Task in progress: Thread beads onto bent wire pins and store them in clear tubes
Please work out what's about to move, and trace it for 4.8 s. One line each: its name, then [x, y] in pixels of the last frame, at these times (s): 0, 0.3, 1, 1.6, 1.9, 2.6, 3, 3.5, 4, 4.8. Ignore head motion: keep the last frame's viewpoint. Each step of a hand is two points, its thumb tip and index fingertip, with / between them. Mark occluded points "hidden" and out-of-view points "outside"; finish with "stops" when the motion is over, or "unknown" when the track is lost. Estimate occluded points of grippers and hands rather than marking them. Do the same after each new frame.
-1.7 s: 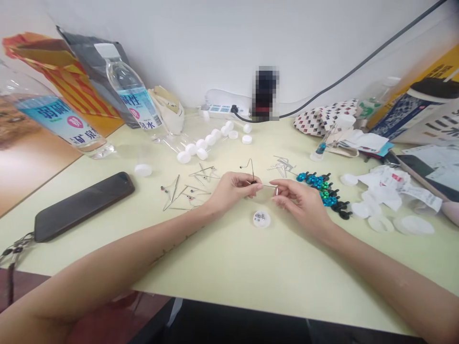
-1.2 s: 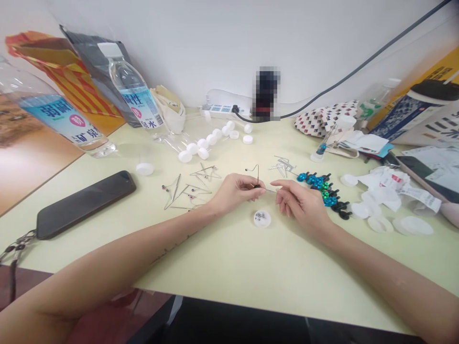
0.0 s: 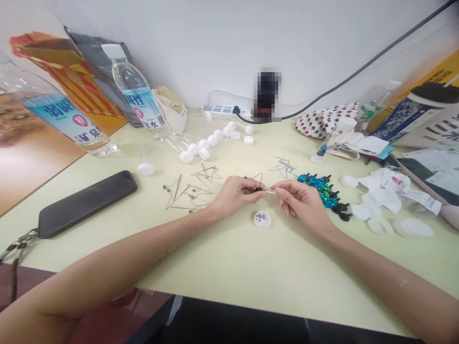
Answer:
small silver L-shaped pin: [271, 192] [268, 189] [270, 191] [269, 190] [272, 191] [279, 182] [280, 180] [288, 171] [280, 129] [256, 134]
clear tube with white cap: [204, 153] [204, 153] [204, 153] [204, 153] [204, 153] [204, 153] [217, 156] [231, 160] [245, 163] [249, 165]
left hand: [268, 194]/[267, 197] [266, 191]/[264, 196] [267, 193]/[264, 200] [265, 191]/[264, 197] [267, 195]/[265, 200] [262, 193]/[264, 189] [226, 168]/[231, 165] [218, 151]/[218, 146] [249, 168]/[248, 161] [241, 170]/[247, 158]
right hand: [279, 190]/[272, 193] [280, 193]/[273, 194] [281, 193]/[272, 194] [283, 195]/[271, 193] [279, 192]/[271, 189] [290, 184]/[282, 182] [294, 182]/[285, 180] [305, 171]/[294, 167] [289, 119]/[283, 108] [264, 127]/[263, 126]

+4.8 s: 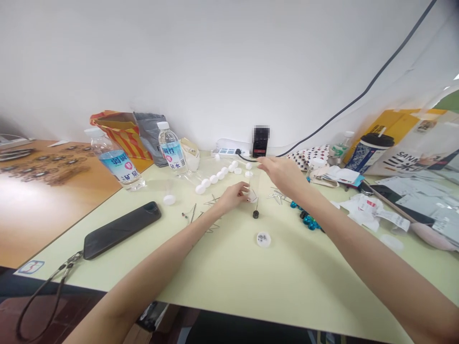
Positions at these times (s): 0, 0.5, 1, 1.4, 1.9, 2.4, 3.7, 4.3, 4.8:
bent wire pin with black round base: [255, 213] [255, 213] [253, 212] [255, 205] [257, 206] [265, 212] stops
black knob-shaped bead with stem: [333, 235] [333, 235] [319, 239] [277, 206] [279, 210] [280, 214] [277, 220] [274, 215] [274, 215]
left hand: [246, 198]/[250, 189] [251, 224]/[255, 214] [257, 219]/[258, 216] [254, 205]/[256, 203] [255, 205]/[255, 202] [264, 212]/[264, 208] [270, 220]/[267, 214] stops
right hand: [260, 167]/[260, 166] [333, 214]/[331, 220] [322, 241]/[321, 245] [278, 199]/[283, 207] [284, 211]/[278, 206] [280, 216]/[275, 215] [277, 225]/[278, 223] [281, 223]/[273, 217] [278, 220]/[276, 217]

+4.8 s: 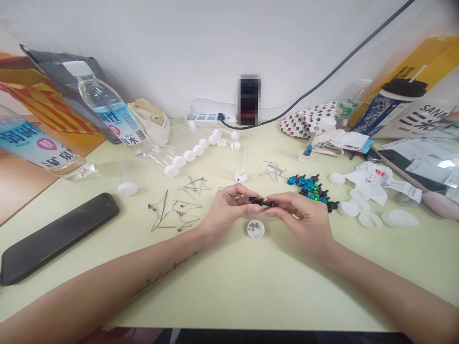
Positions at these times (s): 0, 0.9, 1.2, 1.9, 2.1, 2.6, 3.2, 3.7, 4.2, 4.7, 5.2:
right hand: [273, 209]/[270, 205] [270, 208]/[268, 208] [273, 203]/[273, 225] [275, 204]/[274, 222] [286, 200]/[268, 195] [286, 200]/[269, 195] [268, 207]/[267, 197] [272, 203]/[267, 215] [267, 209]/[267, 211] [267, 208]/[268, 206] [269, 205]/[267, 208]

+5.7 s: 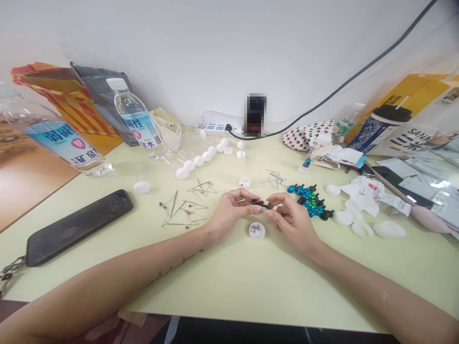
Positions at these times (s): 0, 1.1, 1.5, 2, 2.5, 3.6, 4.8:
right hand: [269, 211]/[268, 205] [269, 212]/[270, 207] [267, 213]/[269, 208] [268, 211]/[268, 212] [269, 209]/[266, 212] [277, 207]/[267, 211] [282, 205]/[266, 204]

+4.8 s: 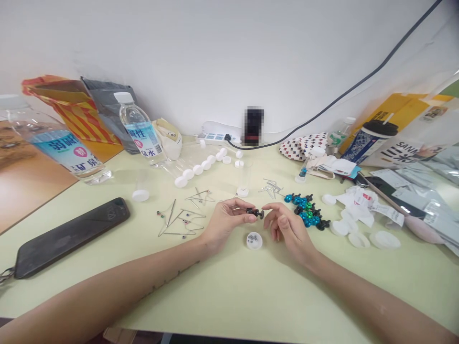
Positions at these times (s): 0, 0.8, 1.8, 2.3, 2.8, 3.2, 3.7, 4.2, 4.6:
right hand: [280, 215]/[264, 213] [278, 216]/[261, 222] [280, 215]/[259, 212] [280, 216]/[260, 214] [281, 216]/[260, 211] [279, 217]/[258, 220] [280, 217]/[259, 212] [278, 218]/[258, 226] [279, 217]/[259, 221]

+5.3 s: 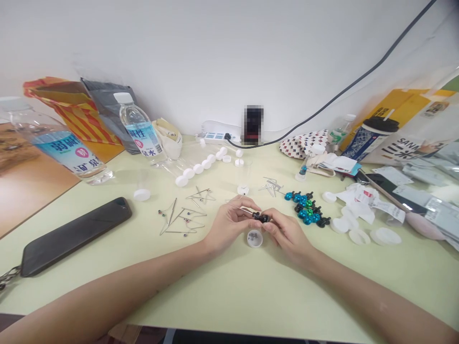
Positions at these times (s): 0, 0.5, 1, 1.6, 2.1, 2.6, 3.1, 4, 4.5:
bent wire pin with black round base: [257, 216] [257, 216] [256, 206] [248, 210] [252, 189] [267, 155] [262, 165] [250, 176] [247, 182]
black knob-shaped bead with stem: [265, 218] [265, 218] [262, 210] [246, 217] [250, 195] [260, 158] [259, 169] [245, 178] [243, 186]
left hand: [263, 225]/[260, 213] [263, 224]/[259, 218] [258, 211]/[258, 207] [249, 207]/[262, 212] [225, 179]/[228, 178] [252, 185]/[247, 167] [253, 189]/[249, 164] [248, 186]/[245, 163] [249, 189]/[250, 167]
right hand: [265, 223]/[260, 227] [267, 222]/[267, 234] [271, 212]/[265, 214] [261, 198]/[254, 199] [258, 164]/[257, 181] [293, 124]/[275, 134] [275, 146]/[266, 148] [267, 161]/[255, 164] [263, 169]/[255, 175]

